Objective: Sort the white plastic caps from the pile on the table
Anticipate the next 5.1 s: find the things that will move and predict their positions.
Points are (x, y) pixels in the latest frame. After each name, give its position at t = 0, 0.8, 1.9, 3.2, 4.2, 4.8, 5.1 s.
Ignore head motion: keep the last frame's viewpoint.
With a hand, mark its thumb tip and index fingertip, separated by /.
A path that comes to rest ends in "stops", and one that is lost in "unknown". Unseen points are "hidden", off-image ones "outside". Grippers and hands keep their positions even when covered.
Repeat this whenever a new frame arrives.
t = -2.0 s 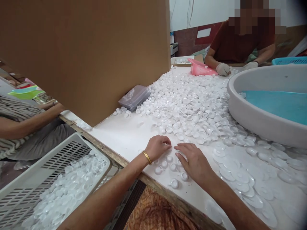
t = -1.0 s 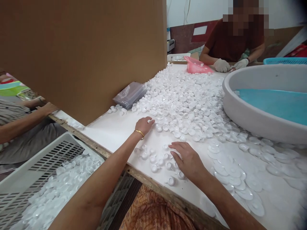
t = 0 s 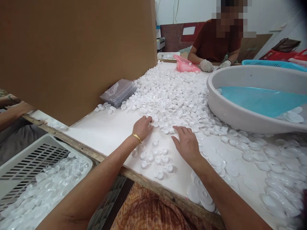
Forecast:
small white plastic cap: hidden hidden hidden (160, 136) (166, 132) (162, 133) (159, 133)
left hand: (152, 126)/(152, 123) (155, 130)/(154, 128) (148, 141)/(150, 135) (139, 144)/(139, 141) (164, 135)/(166, 130) (163, 134)/(163, 132) (162, 133)/(161, 133)
right hand: (174, 136)/(173, 128) (170, 143)/(165, 142) (166, 134)/(165, 134) (196, 142)/(193, 143) (198, 151)/(194, 148) stops

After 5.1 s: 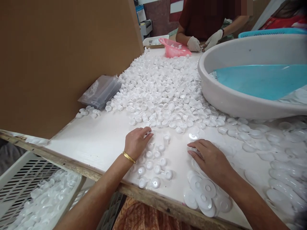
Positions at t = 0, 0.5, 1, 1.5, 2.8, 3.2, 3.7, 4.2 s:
small white plastic cap: (148, 134) (174, 139) (175, 141) (175, 143) (176, 144) (177, 145) (161, 133) (148, 132)
left hand: (151, 134)/(151, 133) (175, 142)/(174, 138) (171, 139)/(172, 138) (176, 143)/(174, 140) (176, 143)/(175, 142) (177, 144)/(175, 144) (164, 134)/(160, 133) (151, 131)/(150, 129)
right hand: (192, 151)/(189, 147) (180, 138)/(175, 143) (179, 142)/(176, 145) (177, 144)/(175, 146) (179, 143)/(177, 149) (180, 143)/(179, 150) (193, 134)/(185, 133) (200, 159)/(198, 154)

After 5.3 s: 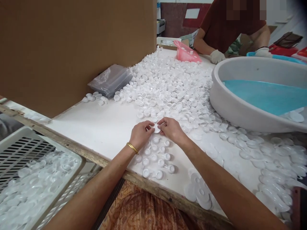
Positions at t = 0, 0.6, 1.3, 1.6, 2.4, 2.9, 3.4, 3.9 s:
left hand: (153, 129)/(154, 126) (162, 111)/(166, 104) (145, 112)/(149, 101) (141, 110)/(139, 100) (135, 122)/(135, 114) (139, 134)/(141, 133) (138, 135)/(140, 130) (147, 114)/(149, 107)
right hand: (160, 127)/(158, 125) (160, 129)/(158, 128) (150, 128)/(149, 116) (170, 126)/(163, 122) (181, 146)/(181, 149) (148, 140)/(146, 141) (149, 142)/(143, 142) (151, 144)/(144, 137)

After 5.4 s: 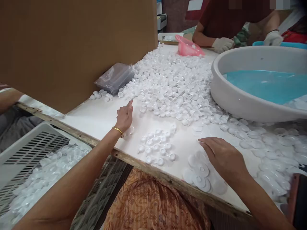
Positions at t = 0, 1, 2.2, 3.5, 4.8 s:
round white plastic cap: hidden (157, 126) hidden (151, 126) (145, 118)
left hand: (132, 107)/(132, 101) (156, 128)/(154, 132) (172, 113)/(173, 103) (141, 98)/(149, 96) (148, 122)/(148, 116)
right hand: (203, 144)/(199, 143) (160, 128)/(156, 122) (179, 135)/(182, 121) (153, 132)/(153, 131) (167, 123)/(164, 119)

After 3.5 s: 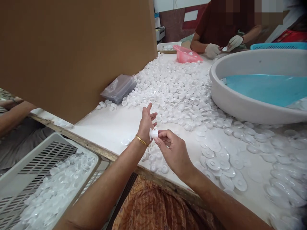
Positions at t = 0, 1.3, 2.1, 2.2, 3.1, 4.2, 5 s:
round white plastic cap: (154, 134) (147, 125) (128, 129) stops
left hand: (143, 106)/(151, 104) (151, 129)/(151, 123) (138, 137)/(140, 127) (146, 143)/(148, 135) (157, 132)/(157, 134) (148, 115)/(148, 108) (158, 118)/(155, 108)
right hand: (156, 139)/(156, 138) (169, 130)/(167, 126) (200, 164)/(199, 165) (199, 160)/(196, 160) (162, 132)/(159, 130) (151, 131)/(148, 129) (173, 136)/(170, 132)

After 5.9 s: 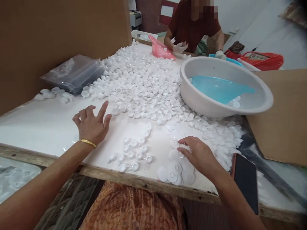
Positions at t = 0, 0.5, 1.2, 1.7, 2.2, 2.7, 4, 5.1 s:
flat white plastic cap: hidden hidden (171, 154) (140, 132) (129, 135) (127, 133) hidden hidden
left hand: (110, 114)/(106, 103) (109, 118)/(109, 115) (130, 133)/(132, 131) (128, 137)/(131, 131) (126, 134)/(128, 130) (126, 133)/(129, 129) (140, 117)/(138, 106) (119, 122)/(118, 120)
right hand: (180, 147)/(178, 143) (179, 155)/(178, 152) (172, 157)/(173, 154) (144, 132)/(143, 133) (131, 139)/(129, 137) (131, 143)/(127, 135) (157, 130)/(152, 122) (118, 155)/(113, 153)

